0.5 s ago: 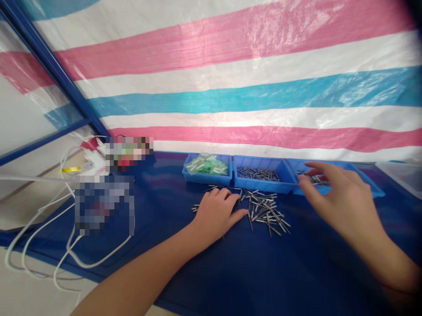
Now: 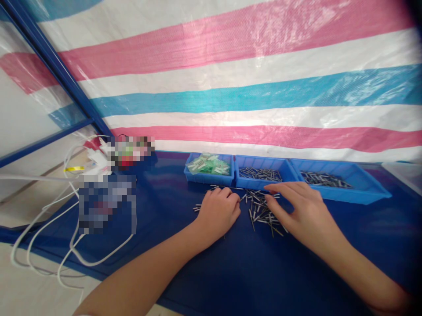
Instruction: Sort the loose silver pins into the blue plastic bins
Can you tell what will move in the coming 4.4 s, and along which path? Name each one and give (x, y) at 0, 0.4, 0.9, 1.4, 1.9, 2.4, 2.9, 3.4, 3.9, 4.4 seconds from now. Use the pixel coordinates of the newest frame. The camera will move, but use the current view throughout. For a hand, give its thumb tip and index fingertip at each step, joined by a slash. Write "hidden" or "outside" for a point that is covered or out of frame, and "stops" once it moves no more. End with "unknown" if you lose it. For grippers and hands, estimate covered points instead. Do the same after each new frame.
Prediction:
silver pin: hidden (241, 199) (251, 200) (255, 199) (256, 196) (278, 185) hidden hidden hidden hidden
silver pin: hidden hidden hidden hidden hidden hidden hidden hidden (236, 208) (252, 199)
left hand: (239, 204)/(237, 204) (235, 201)/(233, 202) (250, 202)/(252, 199) (252, 197)/(253, 195) (252, 195)/(255, 193) (254, 211)/(252, 200) (220, 225)/(213, 196) (221, 217)/(223, 204) (231, 202)/(228, 203) (253, 202)/(254, 200)
right hand: (269, 198)/(265, 191) (262, 202)/(259, 199) (256, 207)/(249, 204) (255, 205)/(246, 202) (260, 203)/(255, 199) (285, 191)/(284, 189) (331, 173)/(335, 169) (274, 198)/(271, 194) (257, 211)/(254, 211) (254, 207)/(250, 201)

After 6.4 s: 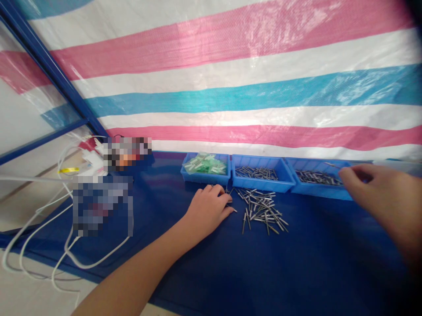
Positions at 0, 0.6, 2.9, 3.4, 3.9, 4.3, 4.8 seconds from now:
left hand: (234, 210)/(231, 202) (245, 198)/(244, 197) (256, 226)/(245, 210) (243, 215)/(240, 215) (249, 217)/(242, 212) (248, 206)/(246, 205) (247, 198)/(246, 196)
right hand: (337, 174)/(338, 183) (259, 202)/(256, 195) (337, 174)/(345, 175) (291, 183)/(293, 183) (260, 201)/(259, 203) (254, 204)/(249, 200) (250, 204)/(243, 205)

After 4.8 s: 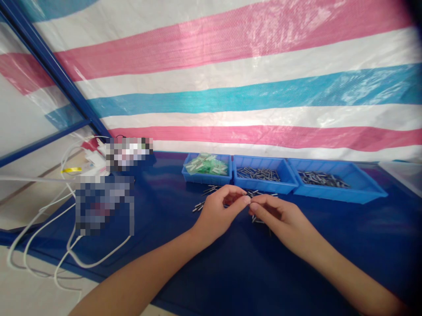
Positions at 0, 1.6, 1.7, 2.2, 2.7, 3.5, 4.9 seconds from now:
silver pin: hidden hidden hidden (248, 199) (257, 202) (258, 208) hidden
left hand: (249, 200)/(248, 197) (246, 216)/(244, 207) (243, 213)/(243, 209) (247, 201)/(246, 200) (256, 207)/(255, 206) (264, 217)/(259, 214) (233, 203)/(236, 205)

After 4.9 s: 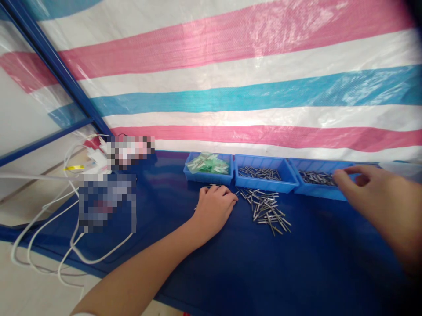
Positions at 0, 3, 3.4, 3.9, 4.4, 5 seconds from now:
silver pin: hidden hidden hidden (239, 205) (252, 201) (257, 206)
left hand: (235, 201)/(237, 203) (249, 213)/(249, 206) (240, 207)/(242, 205) (239, 203)/(234, 204) (251, 202)/(252, 203) (262, 213)/(260, 210)

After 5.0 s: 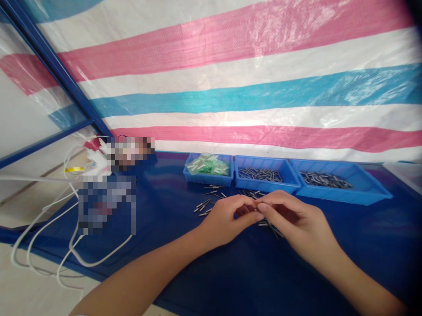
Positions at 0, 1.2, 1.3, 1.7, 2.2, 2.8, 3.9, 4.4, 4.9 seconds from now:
silver pin: hidden hidden hidden hidden hidden (254, 199) (248, 205) (280, 177) hidden
left hand: (263, 217)/(261, 213) (240, 209)/(243, 209) (238, 209)/(243, 209) (240, 217)/(241, 209) (236, 208)/(235, 209) (252, 205)/(249, 203) (258, 212)/(250, 206) (251, 210)/(245, 197) (239, 210)/(239, 209)

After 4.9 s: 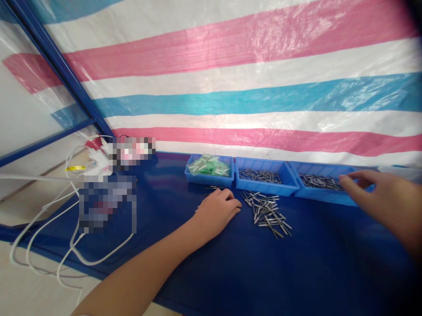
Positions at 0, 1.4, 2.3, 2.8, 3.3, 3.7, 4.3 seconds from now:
silver pin: hidden hidden hidden hidden hidden (252, 201) (258, 207)
left hand: (240, 210)/(240, 209) (258, 209)/(257, 206) (257, 207)/(253, 206) (241, 211)/(239, 204) (240, 206)/(241, 208) (248, 199)/(253, 198) (260, 213)/(263, 214)
right hand: (334, 183)/(344, 181) (258, 206)/(254, 205) (259, 207)/(257, 213) unknown

